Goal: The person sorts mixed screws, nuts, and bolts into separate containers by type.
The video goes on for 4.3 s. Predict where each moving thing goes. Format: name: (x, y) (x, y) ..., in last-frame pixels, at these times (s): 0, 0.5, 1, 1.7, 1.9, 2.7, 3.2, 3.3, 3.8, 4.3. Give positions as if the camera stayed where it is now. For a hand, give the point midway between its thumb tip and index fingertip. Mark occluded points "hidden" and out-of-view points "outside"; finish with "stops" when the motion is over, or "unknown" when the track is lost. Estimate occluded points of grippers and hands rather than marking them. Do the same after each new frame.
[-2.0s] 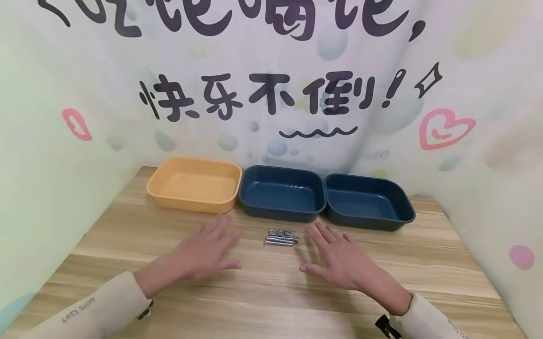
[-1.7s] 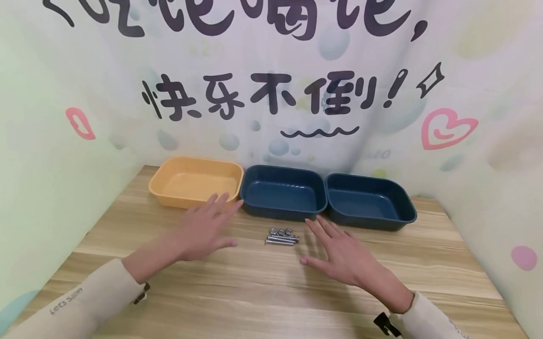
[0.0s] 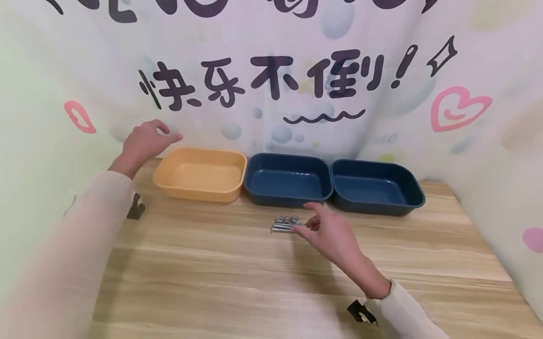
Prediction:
left hand: (174, 134) (163, 143) (156, 154) (165, 159) stops
right hand: (297, 217) (295, 215) (290, 221) (283, 227) (280, 229) stops

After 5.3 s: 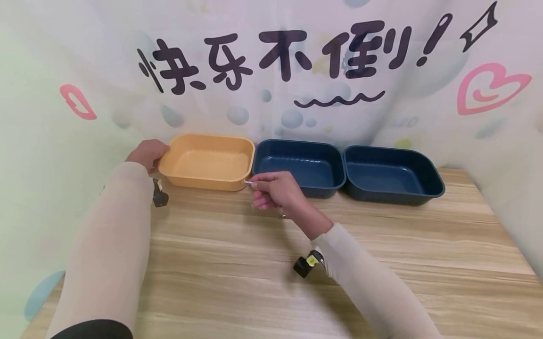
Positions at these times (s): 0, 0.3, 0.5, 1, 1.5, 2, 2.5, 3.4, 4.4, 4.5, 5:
long silver bolt: (253, 184) (241, 168) (237, 164) (224, 156) (199, 176) hidden hidden hidden hidden hidden hidden
right hand: (250, 183) (241, 168) (236, 165) (224, 156) (233, 153) (234, 157) (242, 159) (259, 174) (279, 194) (280, 197) (282, 208)

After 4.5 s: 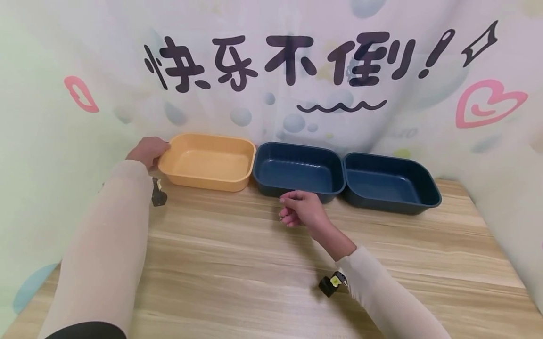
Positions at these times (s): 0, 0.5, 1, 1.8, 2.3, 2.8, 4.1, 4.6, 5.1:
long silver bolt: (287, 221) (287, 221) (287, 221) (285, 222) (284, 221) (281, 218) (243, 167) (226, 148) (222, 146)
right hand: (280, 199) (281, 210) (282, 216) (278, 223) (279, 222) (277, 218) (246, 165) (230, 149) (230, 144)

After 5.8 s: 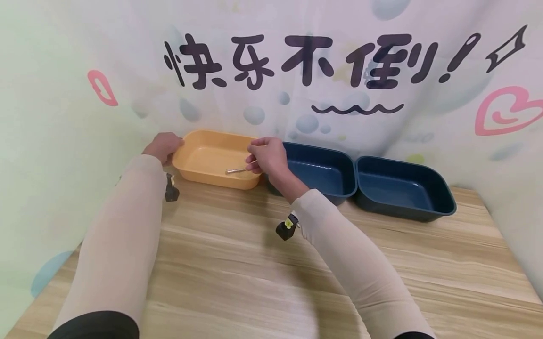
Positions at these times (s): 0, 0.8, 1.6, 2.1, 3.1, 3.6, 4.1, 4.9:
right hand: (249, 146) (266, 155) (289, 167) (293, 182) (303, 206) (303, 217) stops

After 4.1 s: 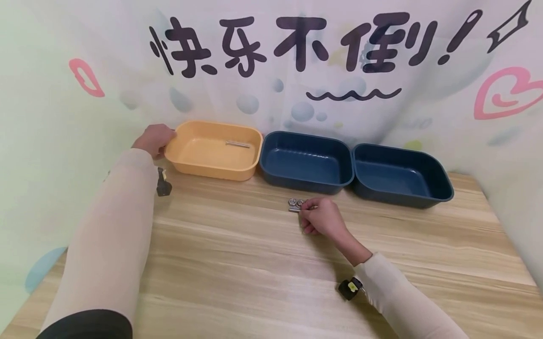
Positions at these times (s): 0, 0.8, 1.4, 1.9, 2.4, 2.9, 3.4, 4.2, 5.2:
long silver bolt: (300, 211) (298, 208) (291, 194) (279, 177) (266, 163) (256, 150) (249, 142) (216, 145) (216, 145)
right hand: (299, 212) (299, 210) (292, 197) (280, 180) (268, 165) (258, 153) (250, 146) (246, 134) (253, 136)

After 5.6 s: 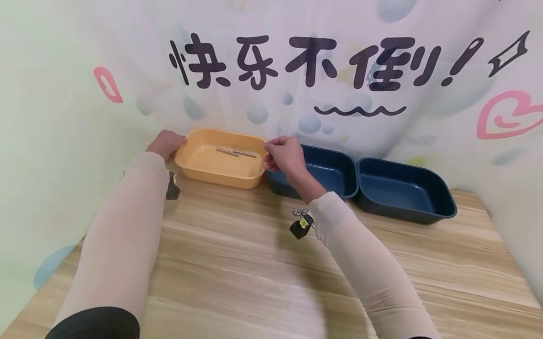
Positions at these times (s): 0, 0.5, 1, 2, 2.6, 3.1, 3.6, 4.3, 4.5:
left hand: (183, 145) (182, 139) (201, 130) (232, 133) (251, 140) (264, 148) (270, 155) stops
right hand: (264, 146) (270, 147) (271, 156) (278, 180) (287, 189) (303, 197) (310, 204) (310, 210) (309, 212)

